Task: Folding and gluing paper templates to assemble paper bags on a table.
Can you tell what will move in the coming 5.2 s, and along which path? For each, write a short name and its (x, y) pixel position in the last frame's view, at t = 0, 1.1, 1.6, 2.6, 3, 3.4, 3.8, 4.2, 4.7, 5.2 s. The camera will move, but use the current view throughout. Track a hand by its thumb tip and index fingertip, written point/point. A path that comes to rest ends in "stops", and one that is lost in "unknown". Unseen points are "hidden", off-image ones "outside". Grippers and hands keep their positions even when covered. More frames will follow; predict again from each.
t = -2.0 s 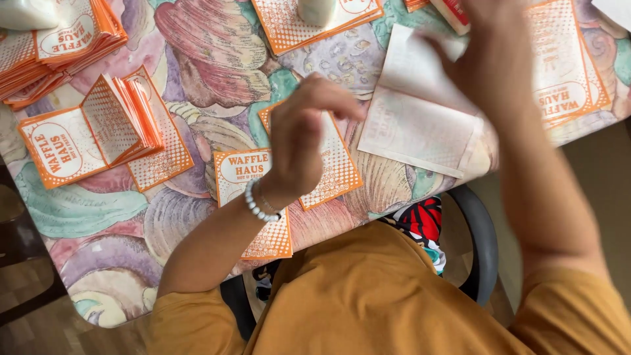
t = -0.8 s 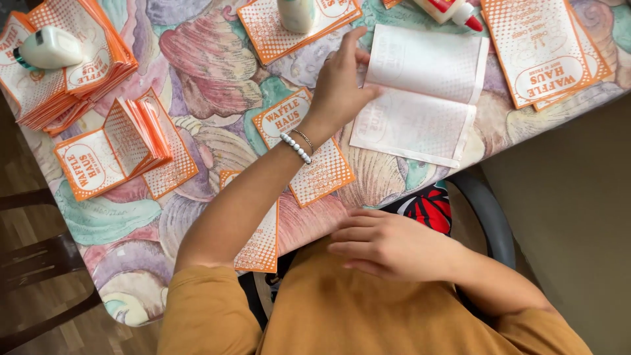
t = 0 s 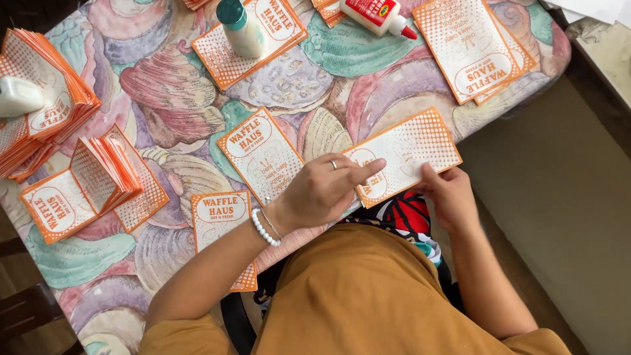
orange and white Waffle Haus paper bag template: (402, 157) (338, 207) (332, 213) (300, 227) (320, 210) (335, 205) (331, 197) (331, 203) (328, 204) (293, 224)
left hand: (353, 177)/(385, 157) (305, 211)/(296, 204) (287, 219)/(288, 212) (279, 228)/(275, 225) (280, 235)/(245, 189) (268, 214)/(267, 211) (255, 216)/(252, 209) (256, 214)/(252, 210) (253, 214)/(251, 211) (269, 218)/(264, 216)
right hand: (425, 164)/(419, 169) (376, 193)/(420, 124) (372, 186)/(420, 123) (331, 197)/(340, 181) (328, 199)/(331, 126) (383, 196)/(396, 97) (380, 172)/(421, 107) (387, 167)/(429, 107) (386, 165)/(429, 104) (298, 234)/(303, 198)

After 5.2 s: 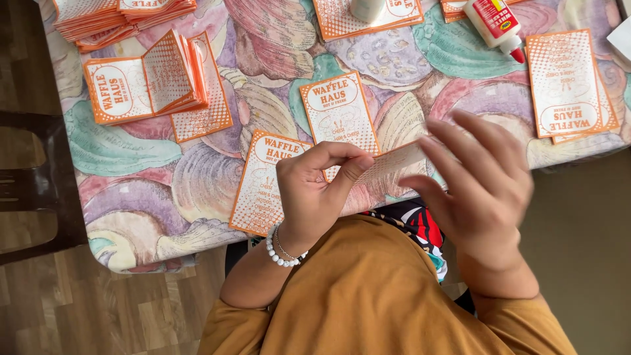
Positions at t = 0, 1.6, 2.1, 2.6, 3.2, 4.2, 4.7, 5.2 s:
orange and white Waffle Haus paper bag template: (392, 172) (398, 198) (630, 71) (548, 98) stops
orange and white Waffle Haus paper bag template: (339, 118) (339, 118) (339, 118) (344, 132) (366, 128) (402, 112) (397, 113) (402, 112)
white glue bottle with red label and tip: (494, 21) (494, 21) (494, 21) (494, 21) (494, 21) (494, 21) (483, 32) (457, 110)
left hand: (368, 158)/(362, 156) (349, 193)/(347, 189) (313, 156)/(313, 141) (348, 175)/(352, 163) (385, 164)/(381, 166) (375, 133)/(399, 115) (374, 137)/(398, 119) (368, 164)/(379, 136)
right hand: (407, 178)/(423, 147) (422, 221)/(448, 174) outside (514, 126)/(533, 108) (407, 142)/(404, 120) (505, 40)/(541, 10) (473, 37)/(502, 39) (545, 109)/(564, 97)

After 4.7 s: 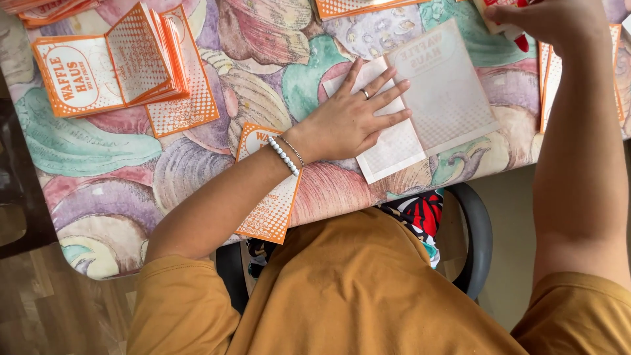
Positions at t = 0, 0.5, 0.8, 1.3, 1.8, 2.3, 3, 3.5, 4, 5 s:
white glue bottle with red label and tip: (503, 15) (473, 105) (454, 165) (444, 168) (444, 175) (429, 180) (471, 169) (488, 161) (498, 157) (487, 166)
left hand: (381, 132)/(408, 114) (374, 161)/(387, 131) (379, 163)/(391, 125) (379, 170)/(387, 123) (380, 171)/(385, 123) (386, 173)/(383, 122) (376, 170)/(384, 123) stops
right hand: (489, 20)/(520, 23) (560, 102)/(581, 91) (435, 161)/(465, 157) (423, 163)/(472, 164) (424, 165)/(463, 162) (413, 173)/(466, 183) (457, 160)/(503, 175) (476, 148)/(519, 161) (488, 145)/(529, 157) (480, 152)/(527, 165)

